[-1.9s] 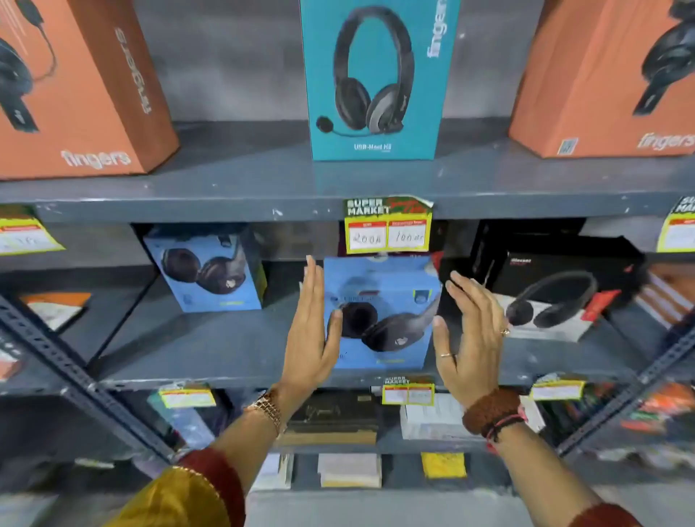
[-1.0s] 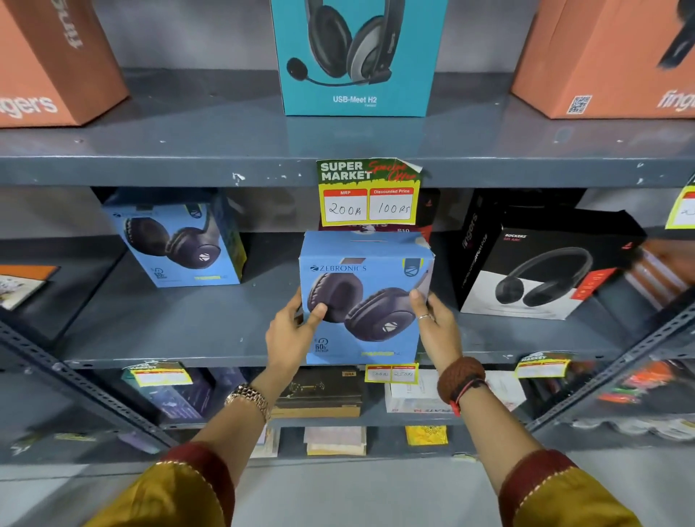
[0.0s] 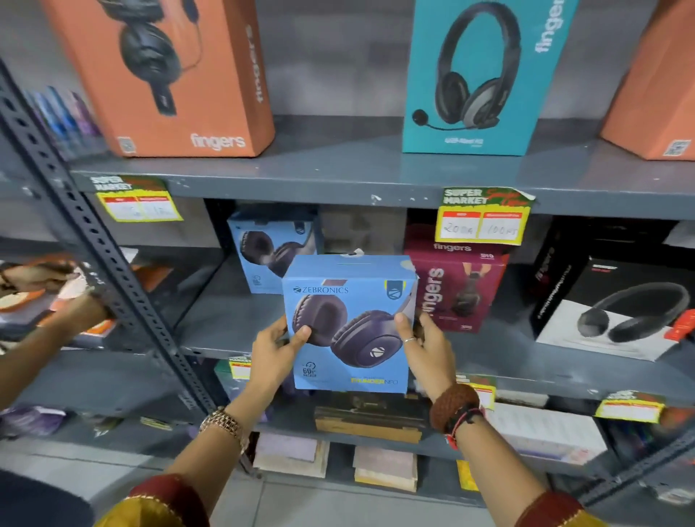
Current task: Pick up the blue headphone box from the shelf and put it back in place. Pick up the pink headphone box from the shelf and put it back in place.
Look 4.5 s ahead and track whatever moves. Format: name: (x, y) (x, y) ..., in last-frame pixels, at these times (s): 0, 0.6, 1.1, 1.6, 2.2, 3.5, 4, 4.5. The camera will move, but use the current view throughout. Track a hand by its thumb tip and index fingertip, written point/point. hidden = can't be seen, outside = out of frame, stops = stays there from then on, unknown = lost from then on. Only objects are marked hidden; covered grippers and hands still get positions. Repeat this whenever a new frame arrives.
blue headphone box: (350, 324) (259, 283) (265, 282) (258, 286) stops
pink headphone box: (456, 283) (456, 283) (456, 283) (456, 283) (456, 283) (455, 343) (367, 310) (355, 302)
left hand: (305, 326)/(306, 320) (226, 293)/(227, 277) (230, 297)/(226, 284) (278, 349)/(277, 345) (394, 276)/(388, 274) (394, 325)/(408, 306) (316, 310)/(331, 304) (327, 341)/(312, 328)
right hand: (394, 313)/(397, 314) (291, 285)/(296, 281) (301, 294)/(314, 282) (423, 341)/(430, 332) (507, 288)/(511, 279) (529, 328)/(514, 318) (428, 285)/(420, 288) (443, 304)/(429, 299)

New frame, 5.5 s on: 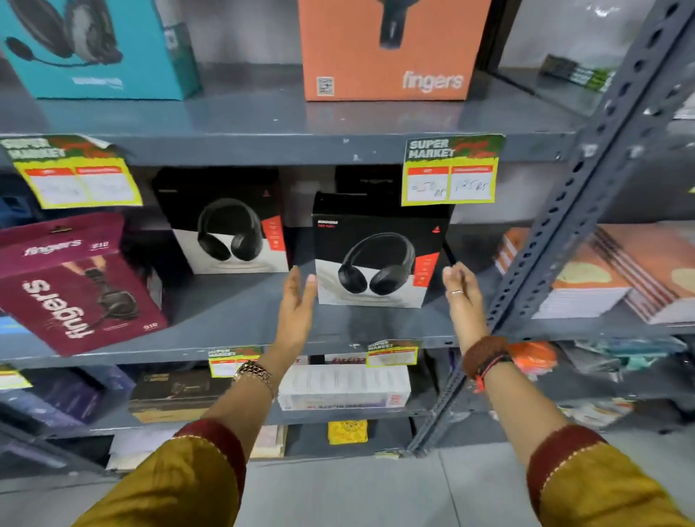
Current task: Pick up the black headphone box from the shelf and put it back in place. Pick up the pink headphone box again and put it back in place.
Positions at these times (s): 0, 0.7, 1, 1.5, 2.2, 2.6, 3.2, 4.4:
black and white headphone box: (378, 252) (377, 258) (388, 288) (400, 363) (251, 311) (227, 269) (220, 260) (220, 263)
left hand: (314, 281)/(297, 269) (341, 273)/(324, 253) (350, 288)/(333, 283) (351, 356)/(335, 348) (212, 316)/(208, 306) (189, 280)/(177, 263) (179, 280)/(166, 269) outside
right hand: (443, 272)/(451, 265) (411, 269)/(419, 257) (429, 288)/(433, 288) (448, 356)/(455, 368) (302, 300)/(313, 307) (271, 275)/(281, 270) (269, 278)/(285, 262) (119, 274)/(139, 262)

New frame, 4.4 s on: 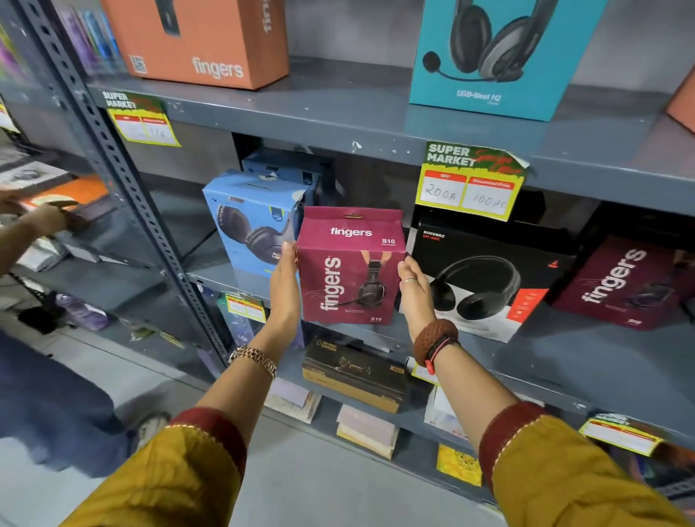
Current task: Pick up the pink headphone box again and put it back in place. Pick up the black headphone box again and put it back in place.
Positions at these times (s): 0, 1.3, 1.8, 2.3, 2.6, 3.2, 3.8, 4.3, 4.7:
pink headphone box: (350, 267) (662, 353) (647, 330) (655, 329) (665, 331) stops
black and white headphone box: (486, 279) (486, 279) (486, 279) (486, 279) (486, 279) (486, 279) (462, 274) stops
left hand: (290, 244)/(313, 239) (653, 327)/(641, 323) (635, 299)/(639, 303) (638, 299)/(611, 294) (569, 337)/(540, 323) (418, 243)/(402, 242) (403, 228)/(407, 230) (415, 231)/(399, 230) (404, 237)/(399, 236)
right hand: (400, 264)/(404, 255) outside outside outside outside (587, 271)/(572, 266) (565, 263)/(539, 270) stops

